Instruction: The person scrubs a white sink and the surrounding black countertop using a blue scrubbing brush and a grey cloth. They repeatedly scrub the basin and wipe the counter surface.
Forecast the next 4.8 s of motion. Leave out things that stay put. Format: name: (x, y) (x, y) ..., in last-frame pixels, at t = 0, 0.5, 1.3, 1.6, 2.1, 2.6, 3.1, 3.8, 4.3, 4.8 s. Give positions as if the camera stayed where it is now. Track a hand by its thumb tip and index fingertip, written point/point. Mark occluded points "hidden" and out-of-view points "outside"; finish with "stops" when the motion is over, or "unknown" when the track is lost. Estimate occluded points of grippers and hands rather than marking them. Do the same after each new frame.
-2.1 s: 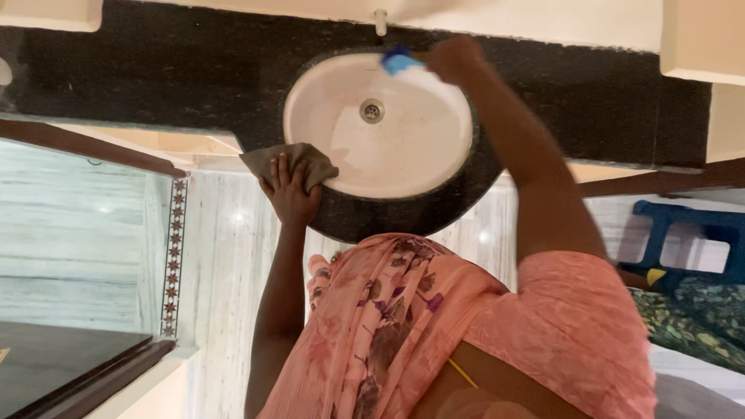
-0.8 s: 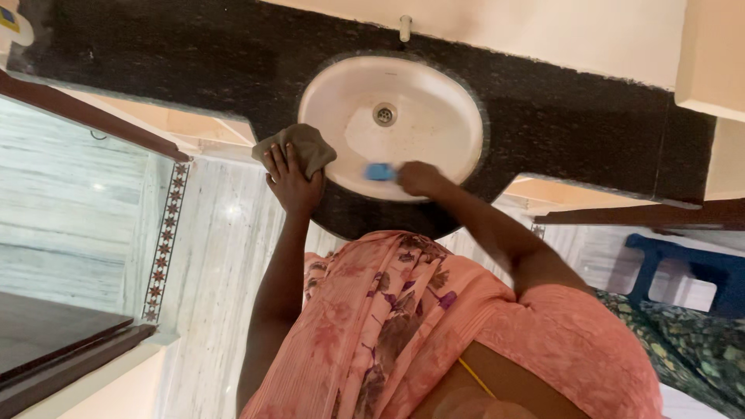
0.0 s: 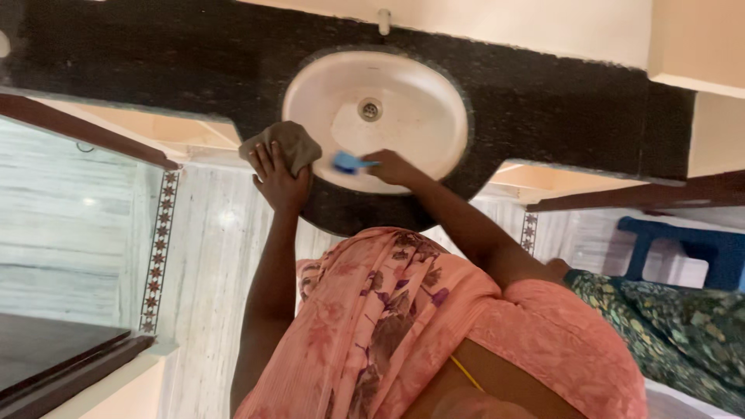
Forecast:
blue scrubbing brush: (350, 163) (374, 143) (336, 119) (348, 104) (354, 170) (312, 169) (327, 181) (320, 169) (361, 198) (483, 196)
grey cloth: (281, 148) (283, 147) (282, 148) (282, 149) (280, 152) (276, 164) (287, 164) (282, 137) (301, 148) (358, 195)
left hand: (307, 163)/(273, 142) (308, 163)/(275, 141) (308, 164)/(276, 142) (309, 164)/(276, 142) (309, 168)/(284, 142) (306, 184)/(284, 161) (309, 191)/(293, 159) (300, 164)/(291, 131) (312, 176)/(305, 142) (370, 222)/(374, 188)
right hand: (369, 173)/(363, 162) (382, 159)/(383, 157) (347, 135)/(345, 117) (360, 120)/(353, 104) (373, 183)/(363, 167) (334, 184)/(325, 166) (351, 198)/(341, 179) (342, 192)/(341, 174) (378, 222)/(377, 199) (490, 225)/(496, 212)

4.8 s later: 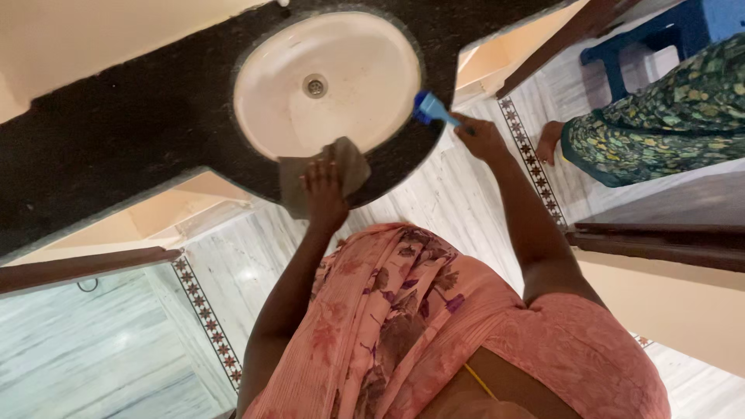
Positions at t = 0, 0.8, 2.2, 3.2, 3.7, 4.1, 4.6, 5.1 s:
blue scrubbing brush: (434, 109) (412, 100) (403, 85) (410, 62) (345, 24) (395, 48) (307, 32) (309, 27)
grey cloth: (324, 177) (351, 157) (363, 162) (241, 161) (238, 162) (243, 167) (240, 172) (233, 179)
left hand: (349, 195)/(334, 162) (385, 160)/(357, 135) (389, 172)/(370, 140) (277, 169)/(247, 149) (277, 174)/(249, 153) (278, 174)/(247, 154) (279, 176)/(232, 164) (269, 178)/(219, 175)
right hand: (455, 131)/(454, 118) (433, 124)/(428, 104) (423, 107)/(418, 85) (421, 88)/(421, 67) (366, 51)/(361, 30) (419, 55)/(410, 38) (333, 35)/(325, 23) (331, 36)/(324, 20)

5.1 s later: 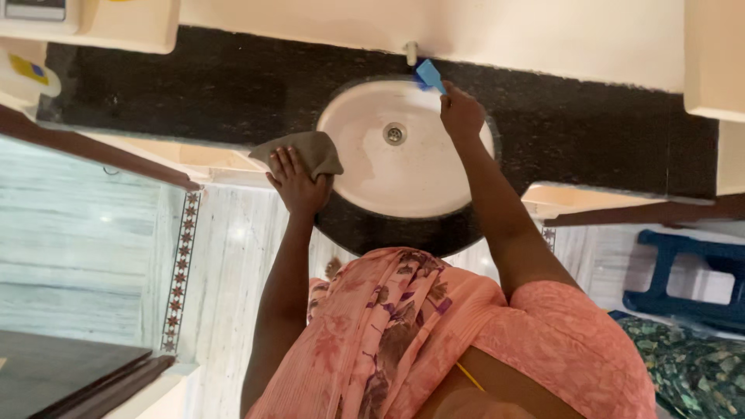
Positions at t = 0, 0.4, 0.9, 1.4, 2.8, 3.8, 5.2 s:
blue scrubbing brush: (431, 76) (327, 113) (381, 62) (323, 104) (382, 190) (400, 180) (370, 177)
grey cloth: (298, 155) (312, 161) (232, 112) (281, 128) (339, 205) (367, 214) (342, 197)
left hand: (326, 171)/(289, 146) (339, 181)/(310, 152) (255, 116)/(213, 94) (305, 143)/(280, 114) (365, 226)/(350, 196) (370, 234)/(379, 211) (377, 210)/(340, 172)
right hand: (443, 93)/(445, 77) (345, 138)/(345, 120) (387, 85)/(389, 72) (345, 123)/(345, 107) (403, 207)/(400, 192) (419, 190)/(416, 176) (391, 188)/(391, 176)

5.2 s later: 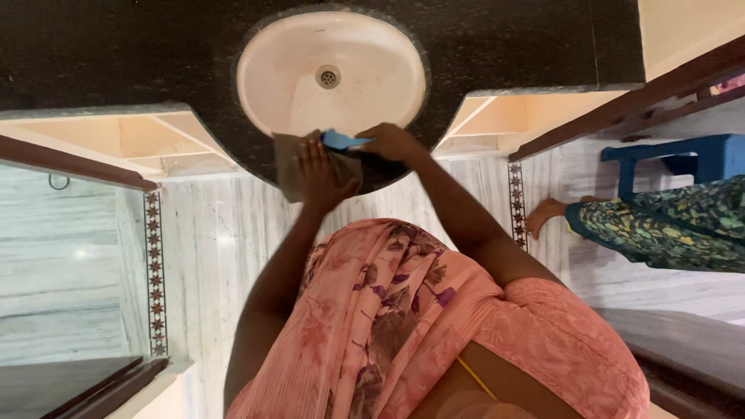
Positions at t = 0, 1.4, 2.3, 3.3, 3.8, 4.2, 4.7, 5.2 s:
blue scrubbing brush: (340, 141) (400, 40) (425, 111) (409, 85) (361, 141) (350, 59) (310, 155) (359, 70)
grey cloth: (314, 166) (279, 157) (262, 145) (265, 142) (261, 140) (249, 146) (241, 141) (247, 146)
left hand: (353, 173)/(308, 140) (312, 169)/(285, 144) (288, 165)/(271, 141) (290, 164)/(277, 140) (289, 161)/(273, 135) (275, 167)/(260, 142) (276, 160)/(252, 135) (279, 161)/(255, 136)
right hand: (363, 148)/(361, 136) (411, 57)/(414, 38) (438, 131)/(439, 118) (424, 103)/(422, 89) (381, 148)/(377, 137) (371, 72)/(364, 60) (338, 169)/(334, 156) (380, 85)/(373, 71)

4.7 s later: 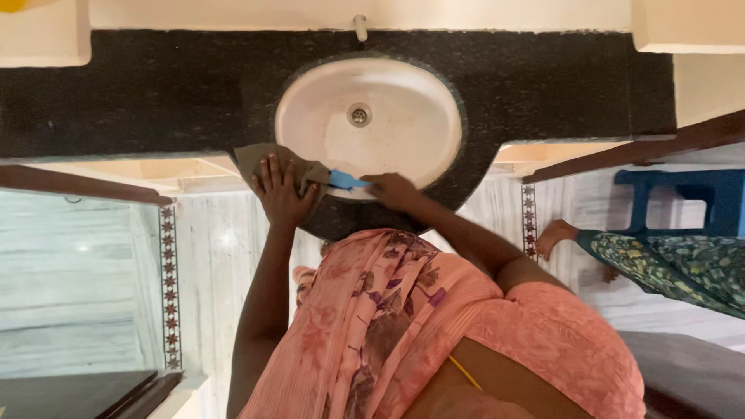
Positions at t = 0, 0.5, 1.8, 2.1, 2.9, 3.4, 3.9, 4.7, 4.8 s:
blue scrubbing brush: (343, 180) (390, 98) (313, 139) (377, 105) (336, 124) (401, 112) (344, 148) (412, 140) (385, 160)
right hand: (372, 193)/(366, 181) (411, 112)/(404, 98) (329, 150)/(327, 138) (384, 114)/(379, 104) (348, 143)/(348, 131) (407, 131)/(404, 120) (361, 159)/(357, 148) (406, 162)/(407, 154) (379, 178)/(378, 170)

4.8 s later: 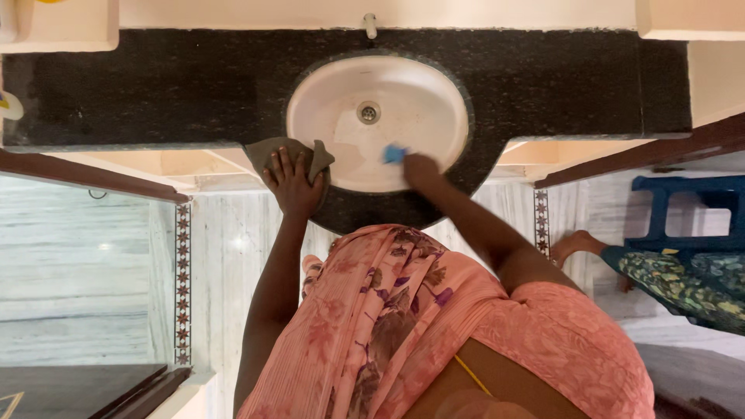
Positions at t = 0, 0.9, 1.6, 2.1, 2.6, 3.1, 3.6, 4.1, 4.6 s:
blue scrubbing brush: (396, 155) (370, 171) (342, 168) (415, 134) (419, 124) (294, 117) (461, 92) (406, 172) (421, 163)
grey cloth: (290, 161) (291, 160) (291, 164) (293, 161) (286, 157) (267, 144) (267, 121) (352, 185) (325, 166)
left hand: (320, 174)/(301, 154) (322, 174)/(304, 153) (323, 177)/(304, 157) (323, 176)/(304, 156) (309, 173)/(299, 150) (293, 161)/(279, 138) (290, 144)/(273, 109) (374, 202)/(376, 175) (356, 191)/(340, 162)
right hand: (389, 172)/(389, 165) (392, 181)/(387, 170) (353, 178)/(349, 166) (424, 144)/(424, 143) (434, 132)/(433, 128) (315, 118)/(318, 119) (478, 112)/(477, 98) (421, 188)/(423, 178) (435, 184)/(436, 172)

